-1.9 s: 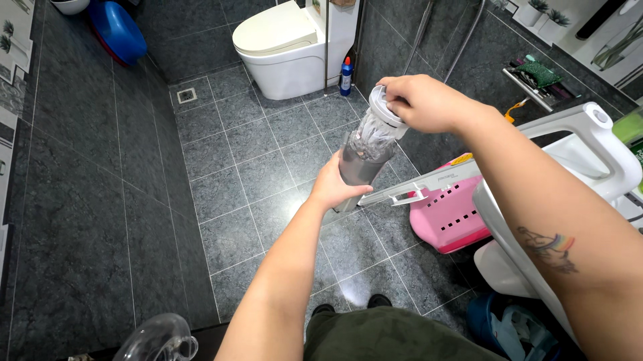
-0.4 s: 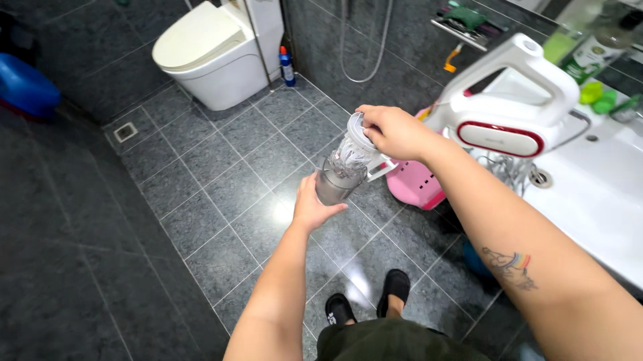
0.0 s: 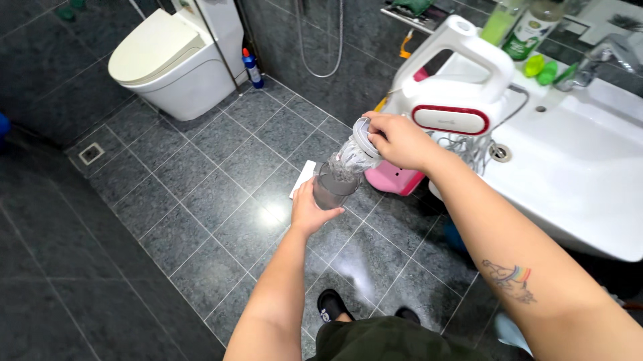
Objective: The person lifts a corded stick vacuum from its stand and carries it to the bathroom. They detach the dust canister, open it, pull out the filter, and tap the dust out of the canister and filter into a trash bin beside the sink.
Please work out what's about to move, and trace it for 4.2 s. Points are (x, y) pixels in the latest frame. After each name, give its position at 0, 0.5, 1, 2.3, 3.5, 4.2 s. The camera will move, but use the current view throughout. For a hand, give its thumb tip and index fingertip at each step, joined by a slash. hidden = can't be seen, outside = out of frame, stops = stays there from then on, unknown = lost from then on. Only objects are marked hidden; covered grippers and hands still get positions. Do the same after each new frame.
clear plastic dust canister: (335, 185) (367, 200) (358, 219) (332, 245) (518, 155) (532, 158)
vacuum filter with round grey cap: (360, 147) (404, 159) (406, 170) (359, 178) (496, 244) (507, 266)
dusty white filter wrap: (354, 155) (395, 165) (397, 172) (354, 171) (500, 233) (511, 257)
left hand: (342, 213)/(316, 175) (370, 224)/(342, 187) (368, 242)/(333, 212) (350, 266)/(324, 223) (512, 192)/(495, 135) (530, 186)/(507, 151)
right hand: (373, 139)/(378, 139) (425, 149)/(428, 152) (428, 162)/(420, 163) (371, 189)/(363, 183) (497, 256)/(488, 238) (507, 279)/(501, 260)

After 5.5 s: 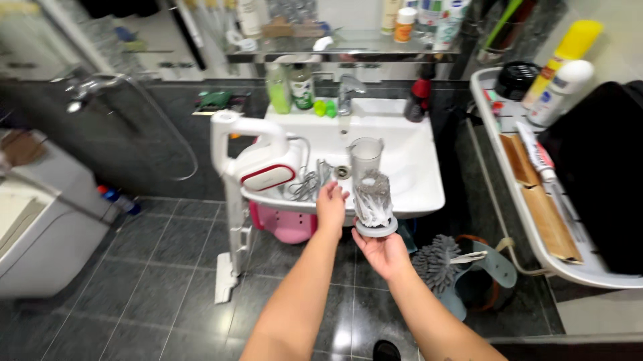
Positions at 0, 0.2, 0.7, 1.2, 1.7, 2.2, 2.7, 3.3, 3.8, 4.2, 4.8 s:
vacuum filter with round grey cap: (375, 209) (352, 207) (281, 234) (283, 257) (320, 263) (346, 258) (355, 261) (338, 264) stops
dusty white filter wrap: (374, 200) (350, 198) (276, 227) (277, 250) (319, 255) (346, 250) (356, 253) (337, 256) (333, 258) stops
left hand: (338, 183)/(337, 178) (313, 222)/(319, 225) (270, 260)/(286, 257) (274, 279)/(285, 274) (308, 277)/(317, 276) (333, 266)/(340, 266) (343, 265)/(349, 265) (327, 273)/(333, 267) stops
right hand: (380, 220)/(369, 209) (359, 223)/(348, 213) (292, 250)/(282, 250) (293, 269)/(282, 270) (341, 264)/(338, 263) (359, 257)/(357, 263) (363, 264)/(364, 266) (353, 261)/(351, 261) (353, 250)/(344, 259) (357, 241)/(344, 247) (344, 261)/(339, 239)

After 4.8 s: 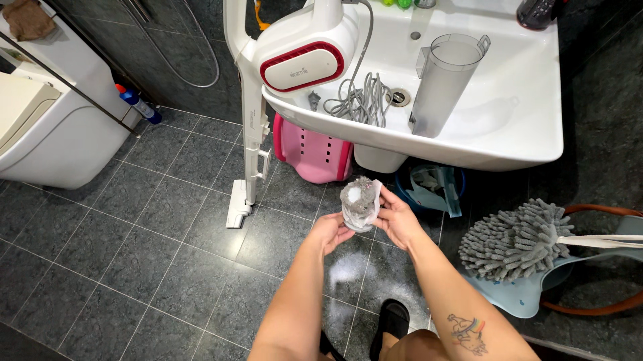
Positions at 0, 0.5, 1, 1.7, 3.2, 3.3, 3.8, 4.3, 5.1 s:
vacuum filter with round grey cap: (359, 211) (359, 209) (363, 206) (364, 202) (354, 193) (353, 192) (351, 187) (357, 183) (346, 172)
dusty white filter wrap: (361, 201) (361, 198) (364, 194) (367, 191) (370, 185) (372, 184) (371, 188) (373, 197) (376, 194)
left hand: (345, 216)/(353, 212) (345, 213)/(352, 213) (348, 209)/(356, 210) (350, 205)/(357, 207) (343, 182)/(341, 187) (343, 180)/(339, 184) (343, 180)/(338, 181) (350, 179)/(346, 180) (350, 183)/(348, 180)
right hand: (375, 209)/(373, 184) (371, 210)/(372, 185) (377, 202)/(379, 182) (374, 205)/(385, 178) (381, 187)/(377, 180) (382, 187)/(377, 179) (379, 193)/(375, 186) (375, 205)/(377, 197) (379, 200)/(382, 192)

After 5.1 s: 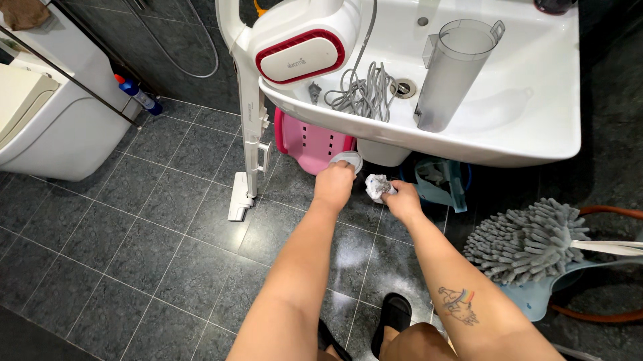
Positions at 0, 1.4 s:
vacuum filter with round grey cap: (349, 165) (359, 182)
dusty white filter wrap: (379, 188) (433, 173)
left hand: (353, 177)/(350, 174) (365, 195)/(364, 187)
right hand: (382, 194)/(385, 186) (444, 165)/(442, 172)

